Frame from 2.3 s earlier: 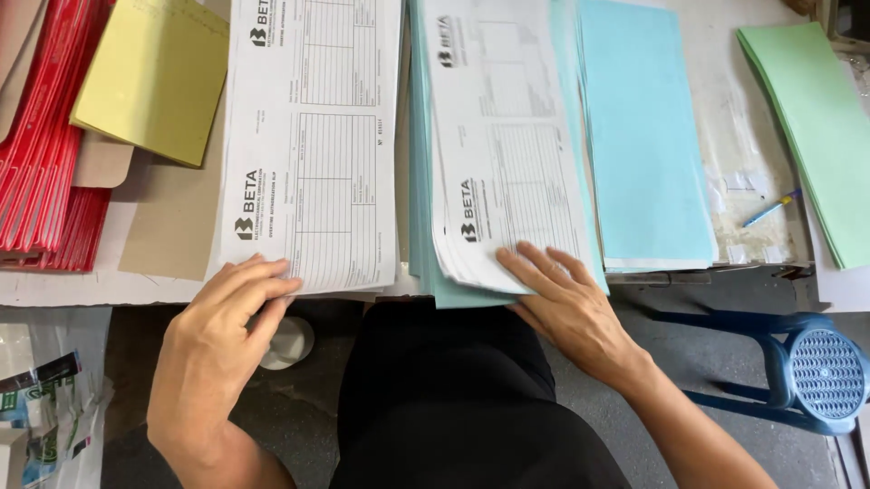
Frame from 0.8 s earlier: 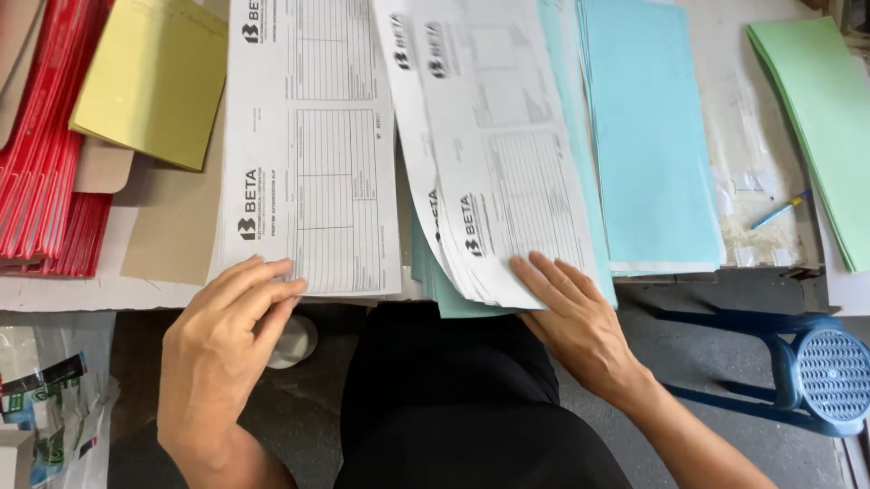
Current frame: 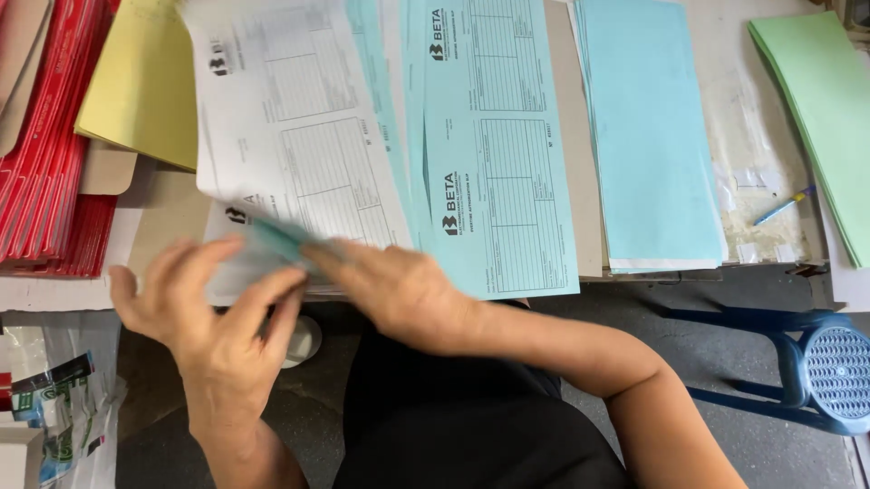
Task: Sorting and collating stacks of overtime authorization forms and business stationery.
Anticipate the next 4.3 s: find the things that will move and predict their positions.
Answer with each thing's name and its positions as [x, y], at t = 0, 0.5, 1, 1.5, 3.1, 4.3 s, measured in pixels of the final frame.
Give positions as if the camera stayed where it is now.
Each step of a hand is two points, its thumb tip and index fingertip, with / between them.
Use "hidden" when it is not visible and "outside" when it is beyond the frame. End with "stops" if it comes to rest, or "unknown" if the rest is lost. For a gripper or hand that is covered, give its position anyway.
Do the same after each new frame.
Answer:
bundle of white and blue forms: [302, 136] [451, 143] [484, 118] [377, 119] [447, 41] [433, 76]
left hand: [303, 284]/[286, 275] [295, 294]/[301, 271] [270, 262]/[241, 231] [316, 302]/[324, 281] [231, 89]/outside [229, 149]/[100, 58]
right hand: [359, 288]/[316, 244] [518, 270]/[507, 241] [543, 270]/[537, 251] [349, 328]/[343, 261] [795, 49]/outside [634, 121]/[658, 90]

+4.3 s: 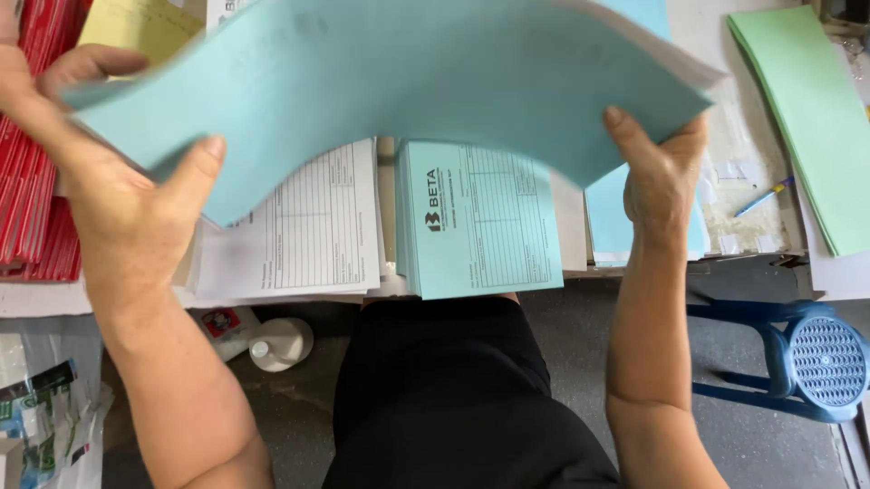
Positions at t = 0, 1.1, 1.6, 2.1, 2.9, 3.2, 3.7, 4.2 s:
bundle of white and blue forms: [408, 75] [631, 131] [619, 130] stops
bundle of white and blue forms: hidden hidden [312, 140] [426, 145] [374, 131] [309, 123] [497, 145] [493, 114]
left hand: [204, 154]/[64, 64] [267, 309]/[269, 290] [308, 310]/[306, 296] [271, 312]/[277, 284] [271, 311]/[270, 300] [300, 319]/[268, 279] [284, 297]/[279, 287] [284, 320]/[283, 293]
right hand: [613, 114]/[635, 83] [655, 220]/[710, 205] [362, 330]/[320, 229] [488, 310]/[489, 287] [337, 299]/[311, 280] [358, 247]/[361, 234] [494, 318]/[506, 284] [493, 223]/[486, 186]

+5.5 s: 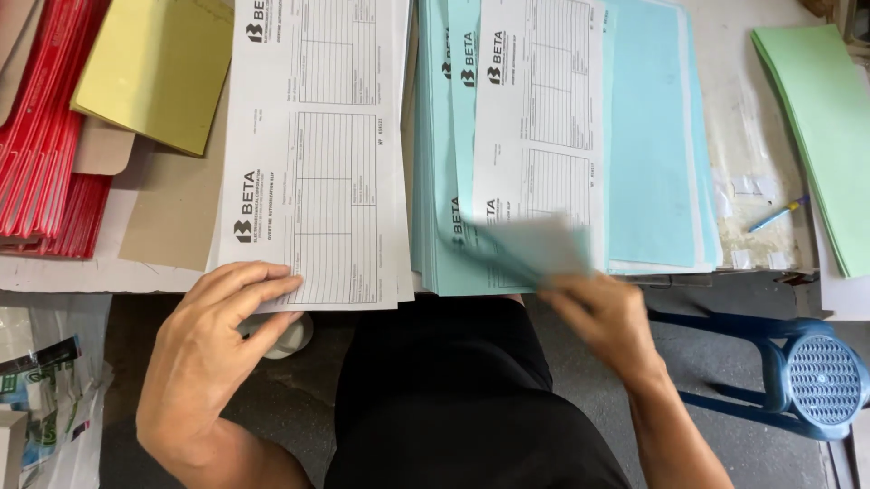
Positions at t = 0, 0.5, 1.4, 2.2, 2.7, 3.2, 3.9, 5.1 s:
bundle of white and blue forms: [537, 143] [525, 155] [344, 133] [521, 153] [525, 155] [519, 143] [557, 146] hidden
white printed form sheet: hidden hidden hidden [241, 156] [290, 113] [365, 112] [368, 108] hidden
left hand: [291, 315]/[290, 280] [288, 315]/[287, 282] [336, 303]/[271, 227] [216, 256]/[165, 231] [299, 241]/[316, 205] [344, 242]/[358, 208] [361, 239]/[398, 212] unknown
right hand: [545, 297]/[546, 283] [565, 264]/[571, 263] [401, 242]/[384, 229] [510, 311]/[459, 320] [512, 305]/[504, 290] [518, 248]/[545, 246] [610, 190]/[684, 95] unknown

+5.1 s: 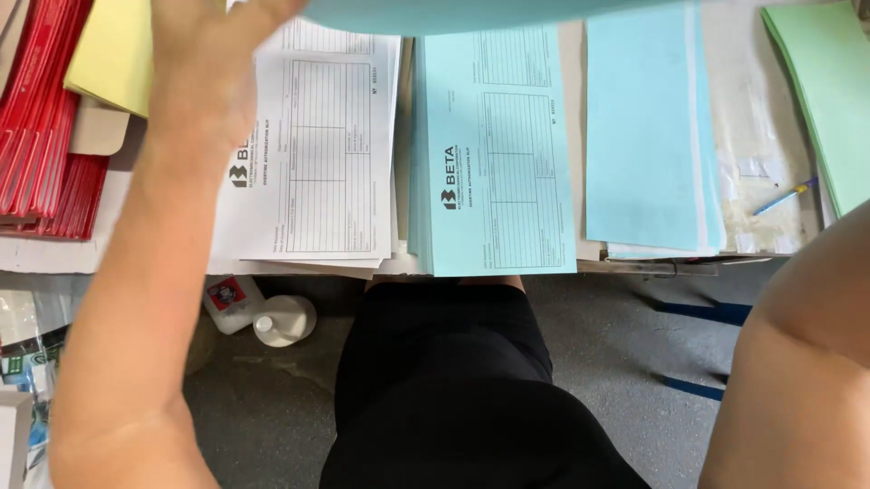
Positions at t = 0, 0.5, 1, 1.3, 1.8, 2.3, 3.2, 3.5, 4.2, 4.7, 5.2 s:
bundle of white and blue forms: hidden [423, 146] [386, 201] [419, 131] [401, 114] [417, 137] [667, 136] [650, 124] [666, 92] stops

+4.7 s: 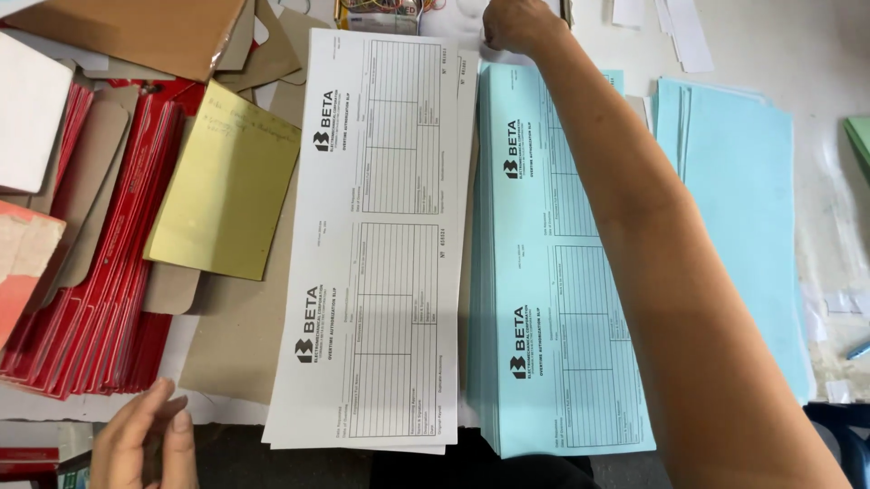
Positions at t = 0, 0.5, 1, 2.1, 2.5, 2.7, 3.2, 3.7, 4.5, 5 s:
bundle of white and blue forms: hidden hidden hidden hidden [379, 293] [393, 350] [628, 323] [542, 307] [560, 295] [586, 271]
left hand: [186, 412]/[179, 386] [327, 467]/[320, 437] outside outside outside outside/[332, 452] [327, 481]/[331, 467] outside/[342, 485] [347, 484]/[357, 443] outside/[346, 467]

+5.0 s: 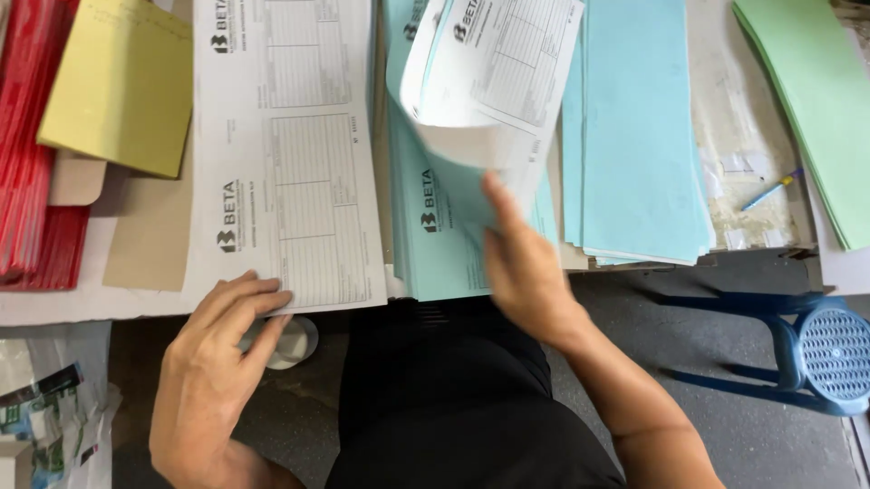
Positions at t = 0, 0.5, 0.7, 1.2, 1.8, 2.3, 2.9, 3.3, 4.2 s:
bundle of white and blue forms: [487, 102] [293, 113] [431, 81] [509, 140] [325, 130] [465, 140] [504, 132] [507, 133] [566, 104]
left hand: [281, 314]/[279, 295] [271, 306]/[232, 281] [289, 313]/[270, 263] [287, 307]/[287, 289] [294, 307]/[283, 290] [293, 308]/[298, 273] [293, 302]/[287, 288] [291, 298]/[290, 288] [287, 312]/[288, 278]
right hand: [483, 244]/[479, 206] [357, 260]/[325, 227] [490, 199]/[503, 158] [504, 310]/[500, 288] [324, 312]/[298, 268] [518, 258]/[499, 247] [513, 293]/[514, 278] [547, 231]/[546, 201] [568, 182]/[558, 151]

